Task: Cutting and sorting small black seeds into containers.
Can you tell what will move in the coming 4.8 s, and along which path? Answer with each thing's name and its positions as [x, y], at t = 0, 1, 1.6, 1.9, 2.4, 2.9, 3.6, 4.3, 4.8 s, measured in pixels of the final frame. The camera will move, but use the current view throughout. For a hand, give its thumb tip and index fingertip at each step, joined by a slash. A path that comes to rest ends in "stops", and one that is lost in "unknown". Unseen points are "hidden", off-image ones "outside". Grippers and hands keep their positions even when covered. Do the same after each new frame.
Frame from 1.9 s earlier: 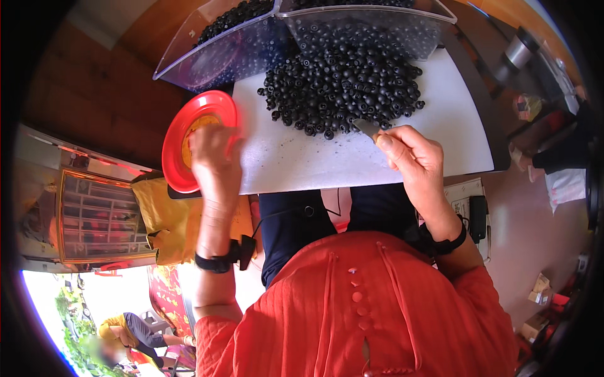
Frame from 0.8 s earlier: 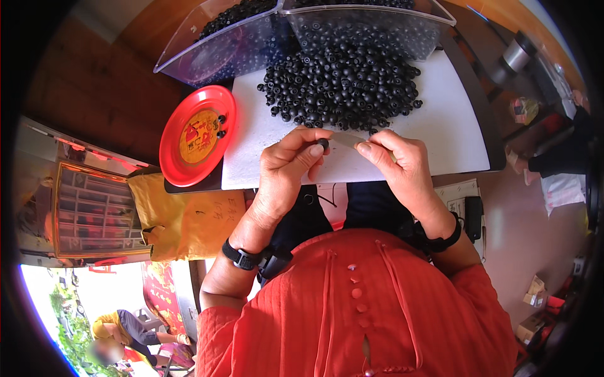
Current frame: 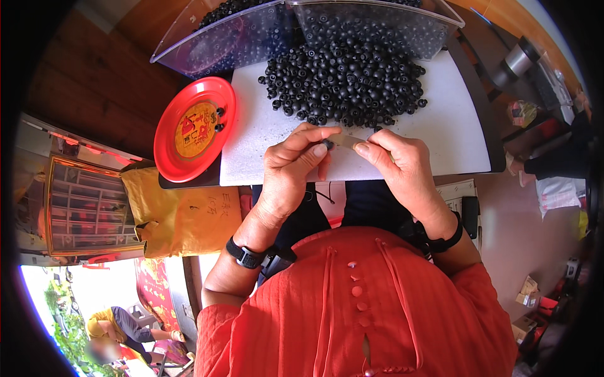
small knife: [350, 142] [344, 151] [361, 132] [360, 134] [356, 136] [354, 135] [337, 141] [331, 150] [363, 127]
small black seed: [327, 144] [320, 145] [199, 142] [185, 140] stops
small black seed: hidden hidden hidden hidden [307, 121] [298, 129] [316, 144] [311, 144] [202, 128]
left hand: [324, 148]/[336, 131] [317, 149]/[330, 137] [254, 133]/[252, 124] [310, 126]/[306, 117] [304, 128]/[302, 120] [295, 132]/[298, 122] [313, 147]/[322, 128] [311, 147]/[322, 134] [202, 131]/[206, 119]
right hand: [360, 145]/[374, 155] [353, 154]/[370, 160] [374, 137]/[375, 144] [372, 139]/[375, 144] [366, 141]/[373, 145] [364, 141]/[370, 143] [347, 143]/[359, 152] [340, 151]/[361, 158] [371, 136]/[372, 139]

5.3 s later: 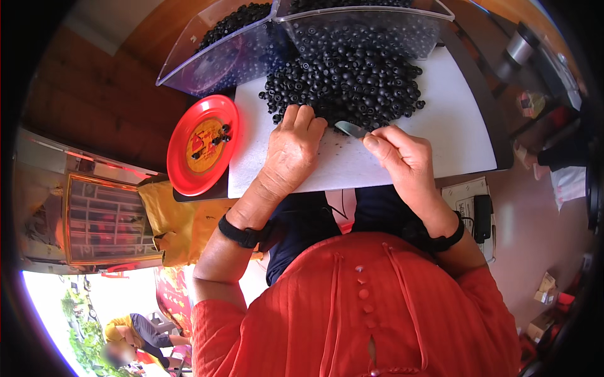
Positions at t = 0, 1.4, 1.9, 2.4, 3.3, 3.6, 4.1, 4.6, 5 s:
small knife: [356, 131] [343, 150] [343, 150] [344, 150] [343, 150] [342, 150] [383, 131] [417, 125] [413, 128]
small black seed: hidden [323, 153] [322, 153] [321, 154] [322, 154] [323, 153] [254, 141] [199, 140] [199, 140]
left hand: [312, 137]/[321, 126] [319, 157]/[328, 140] [319, 156]/[329, 140] [318, 155]/[328, 141] [319, 157]/[329, 142] [322, 158]/[329, 140] [254, 149]/[256, 130] [316, 144]/[322, 125] [367, 143]/[376, 131]
right hand: [365, 138]/[369, 146] [353, 153]/[370, 161] [352, 153]/[372, 162] [353, 153]/[369, 160] [354, 153]/[368, 160] [353, 152]/[372, 163] [391, 137]/[401, 150] [423, 133]/[425, 144] [421, 135]/[424, 146]

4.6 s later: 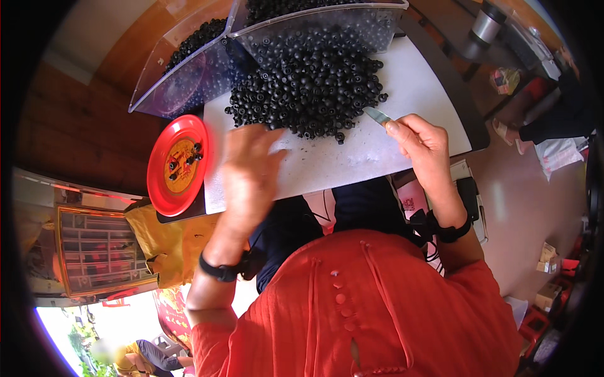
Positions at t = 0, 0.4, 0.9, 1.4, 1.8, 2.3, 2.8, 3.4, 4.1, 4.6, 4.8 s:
small knife: [379, 118] [375, 121] [375, 123] [381, 123] [347, 133] [304, 157] [306, 157] [313, 162] [297, 157] stops
left hand: [280, 152]/[282, 132] [332, 143]/[339, 130] [292, 149]/[299, 137] [260, 175]/[257, 161] [276, 165]/[270, 158] [268, 166]/[263, 159] [264, 169]/[263, 159] [261, 173]/[262, 161] [272, 167]/[278, 148] stops
right hand: [386, 124]/[390, 135] [384, 127]/[389, 137] [383, 129]/[389, 135] [387, 126]/[392, 135] [355, 136]/[367, 144] [314, 157]/[333, 161] [316, 157]/[335, 161] [323, 161]/[335, 158] [306, 157]/[319, 159] stops

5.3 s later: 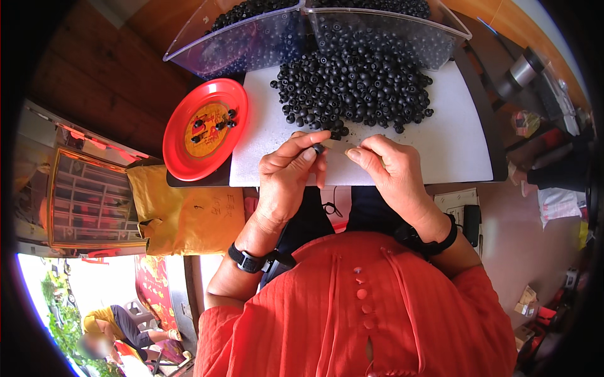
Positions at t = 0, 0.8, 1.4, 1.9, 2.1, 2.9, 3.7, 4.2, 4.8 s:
small knife: [341, 148] [340, 152] [349, 148] [347, 144] [348, 145] [353, 157] [343, 147] [337, 156] [354, 143]
small black seed: [318, 148] [318, 153] [204, 120] [208, 152] stops
small black seed: [298, 136] [298, 136] [298, 136] [298, 136] [298, 136] [301, 142] [327, 149] [322, 150] hidden
left hand: [311, 150]/[324, 133] [312, 151]/[327, 140] [205, 126]/[208, 114] [299, 138]/[294, 131] [290, 151]/[286, 132] [298, 146]/[299, 137] [320, 150]/[329, 133] [320, 153]/[332, 139] [238, 136]/[241, 123]

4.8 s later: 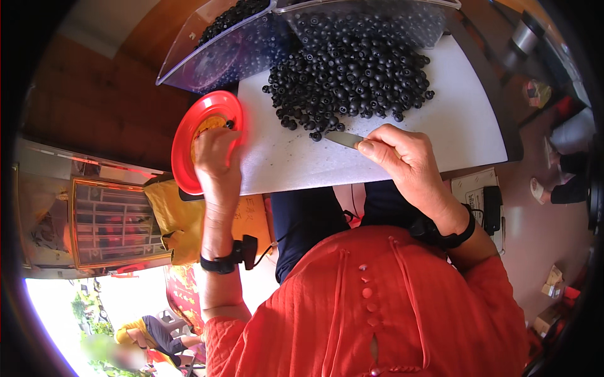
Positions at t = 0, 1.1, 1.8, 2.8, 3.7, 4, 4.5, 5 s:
small knife: [349, 140] [351, 140] [351, 143] [352, 145] [363, 154] [359, 144] [366, 131] [360, 136]
small black seed: [316, 136] [331, 147] [330, 148] [328, 150] [292, 148] hidden hidden hidden
left hand: [238, 147]/[238, 134] [325, 151]/[328, 137] [324, 148]/[333, 135] [326, 150]/[337, 136] [295, 153]/[302, 135] [220, 151]/[220, 138] [335, 138]/[325, 131] [323, 143]/[314, 132]
right hand: [360, 144]/[370, 150] [359, 142]/[383, 150] [361, 145]/[383, 152] [360, 146]/[384, 155] [370, 152]/[385, 156] [367, 146]/[377, 147] [375, 135]/[381, 136] [371, 139]/[381, 143]

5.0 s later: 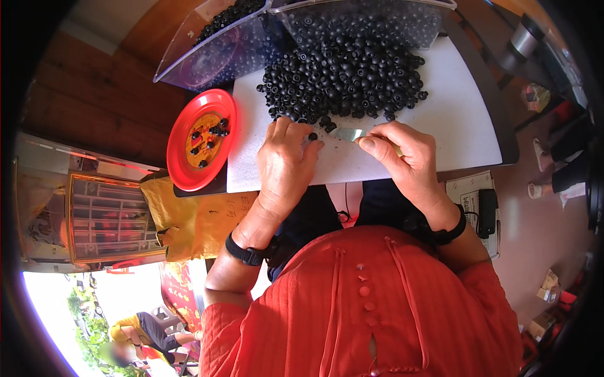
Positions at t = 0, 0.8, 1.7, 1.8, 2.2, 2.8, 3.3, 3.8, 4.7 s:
small knife: [352, 136] [344, 143] [342, 145] [342, 146] [359, 130] [364, 117] [358, 123] [339, 145] [342, 142]
small black seed: [312, 137] [318, 146] [318, 148] [318, 149] [254, 134] [216, 145] stops
left hand: [316, 142]/[307, 131] [314, 148]/[318, 133] [317, 150]/[326, 135] [316, 149]/[326, 136] [253, 141]/[253, 120] [313, 139]/[314, 129] [323, 140]/[324, 131] [310, 142]/[317, 130] [314, 146]/[324, 129]
right hand: [363, 138]/[373, 142] [355, 145]/[368, 149] [351, 146]/[370, 152] [350, 147]/[371, 154] [364, 139]/[375, 148] [373, 125]/[375, 133] [369, 129]/[375, 135] [357, 144]/[364, 147] [351, 142]/[370, 151]

